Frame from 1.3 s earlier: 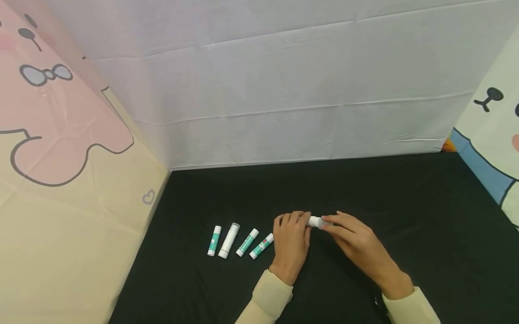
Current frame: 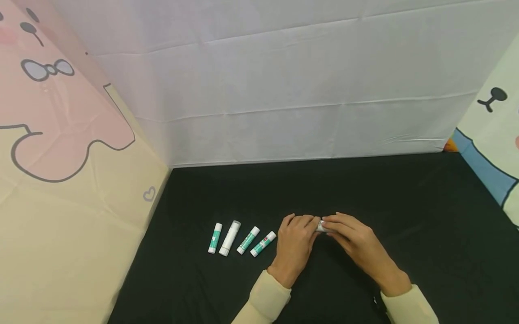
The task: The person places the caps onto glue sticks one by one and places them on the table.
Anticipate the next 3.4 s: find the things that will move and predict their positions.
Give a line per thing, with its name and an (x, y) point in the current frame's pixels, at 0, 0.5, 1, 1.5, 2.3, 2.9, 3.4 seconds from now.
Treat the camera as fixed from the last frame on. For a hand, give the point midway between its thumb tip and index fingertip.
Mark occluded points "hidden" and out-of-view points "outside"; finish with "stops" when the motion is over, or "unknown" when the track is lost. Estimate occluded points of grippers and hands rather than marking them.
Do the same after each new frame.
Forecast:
white glue stick: (312, 225) (314, 226) (312, 229) (312, 227) (295, 209) (278, 202) (272, 202)
clear glue stick cap: (324, 227) (324, 228) (321, 231) (324, 228) (303, 205) (285, 197) (278, 197)
left hand: (319, 225) (317, 226) (314, 226) (315, 226) (294, 209) (277, 203) (271, 205)
right hand: (325, 229) (324, 229) (322, 231) (319, 228) (332, 221) (334, 223) (336, 224)

